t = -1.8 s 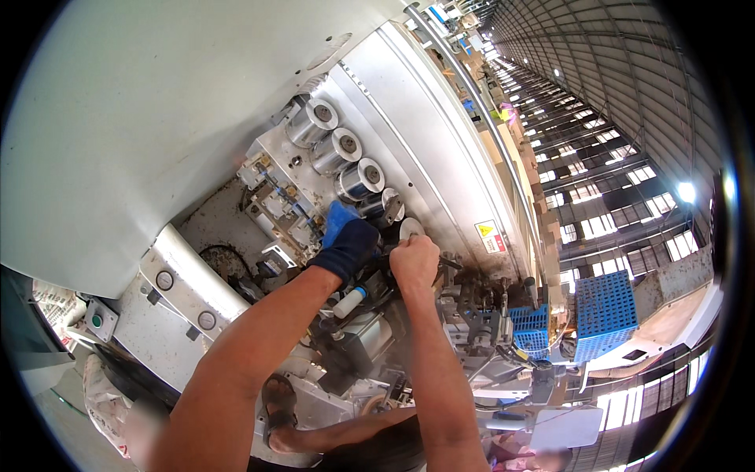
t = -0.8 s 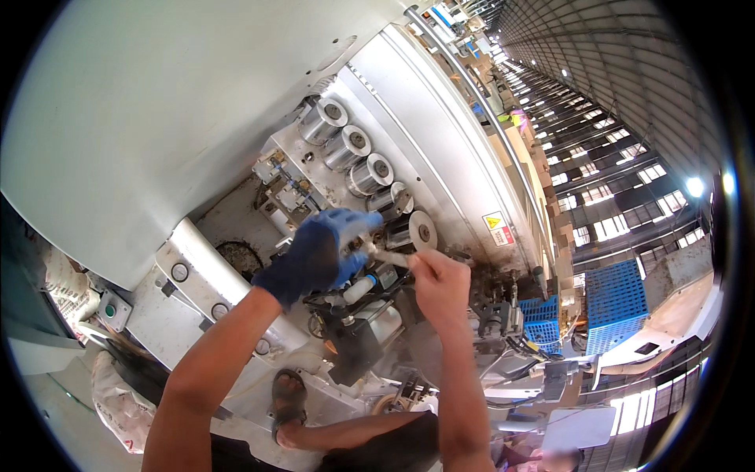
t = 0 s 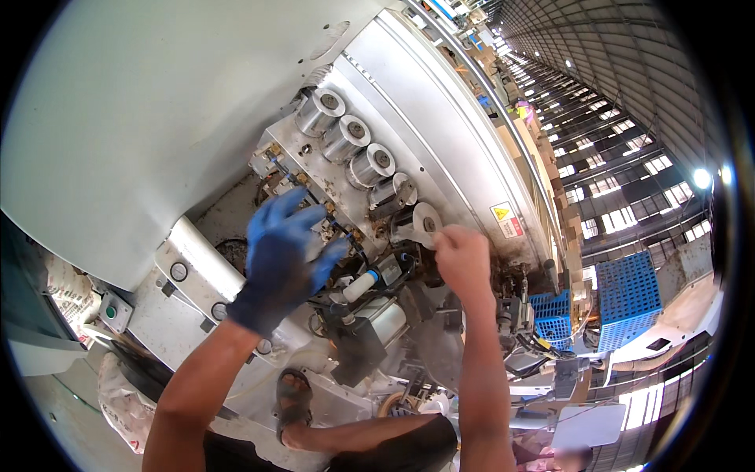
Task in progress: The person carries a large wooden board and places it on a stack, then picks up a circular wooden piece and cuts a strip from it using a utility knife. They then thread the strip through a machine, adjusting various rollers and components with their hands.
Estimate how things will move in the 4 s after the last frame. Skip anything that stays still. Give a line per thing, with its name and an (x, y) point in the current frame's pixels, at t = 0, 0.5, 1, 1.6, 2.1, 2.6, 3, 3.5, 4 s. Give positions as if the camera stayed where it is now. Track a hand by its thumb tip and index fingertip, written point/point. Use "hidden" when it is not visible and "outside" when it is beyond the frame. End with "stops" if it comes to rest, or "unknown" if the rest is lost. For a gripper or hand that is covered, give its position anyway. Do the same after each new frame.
thin flat metal blade: (416, 236) (402, 238) stops
left hand: (332, 248)/(324, 235) (375, 234)/(367, 223) (378, 241)/(371, 234) (379, 230)/(369, 229) (382, 240)/(373, 234) (379, 234)/(372, 233) (383, 240)/(372, 234) (388, 240)/(374, 232) (385, 233)/(375, 230)
right hand: (440, 236)/(439, 243) (413, 234)/(417, 240) stops

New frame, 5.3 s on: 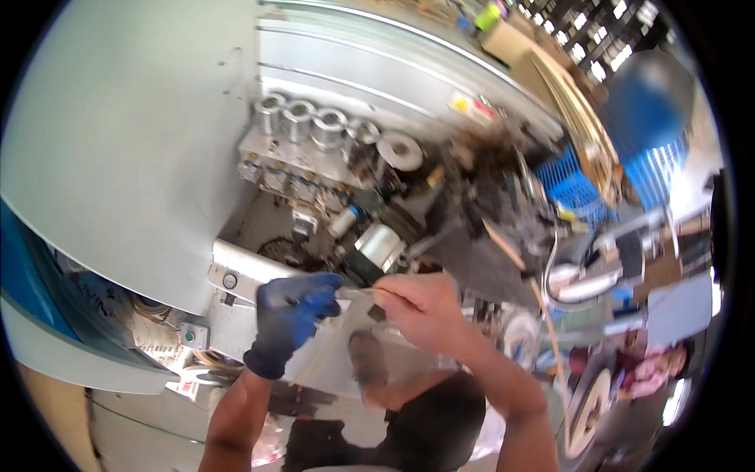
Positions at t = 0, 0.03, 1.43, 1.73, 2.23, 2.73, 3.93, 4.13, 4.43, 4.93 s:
thin flat metal blade: (360, 291) (358, 296) (436, 369) (433, 363) (433, 363) (433, 363) hidden hidden hidden hidden
putty knife with orange handle: hidden hidden (407, 301) (407, 301) (407, 301) (407, 301) (407, 301) (404, 312) (412, 318) (416, 382)
left hand: (323, 291)/(330, 280) (306, 291)/(315, 281) (278, 353)/(271, 356) (283, 356)/(278, 359) (314, 369)/(308, 366) (311, 371)/(304, 370) (296, 373)/(289, 371) (300, 375)/(293, 375) (315, 363)/(313, 361) (365, 366)/(380, 342)
right hand: (377, 295)/(376, 292) (377, 303)/(376, 299) (447, 388)/(448, 385) (456, 400)/(457, 397) (465, 401)/(466, 398) (445, 362)/(446, 358) (405, 319)/(412, 304) (415, 327)/(415, 318) (422, 331)/(419, 330) (425, 375)/(408, 370)

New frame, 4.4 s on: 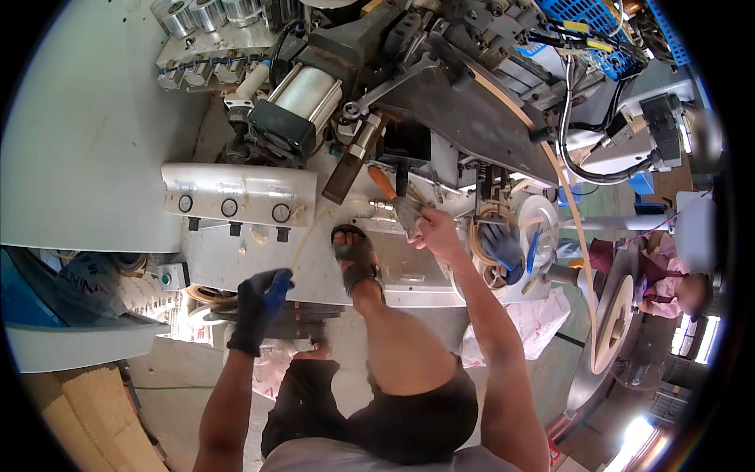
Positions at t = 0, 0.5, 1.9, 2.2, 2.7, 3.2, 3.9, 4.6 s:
putty knife with orange handle: (396, 201) (387, 291) (239, 382) (224, 387) (105, 343) outside (222, 6) (220, 13)
left hand: (286, 274)/(287, 271) (335, 269)/(350, 234) (294, 331)/(284, 301) (287, 346)/(276, 319) (282, 314)/(289, 293) outside outside/(237, 3) outside/(234, 0)
right hand: (418, 220)/(415, 220) (416, 277)/(396, 271) (317, 335)/(291, 283) (309, 328)/(285, 278) (236, 282)/(242, 270) outside outside (273, 2)/(273, 2)

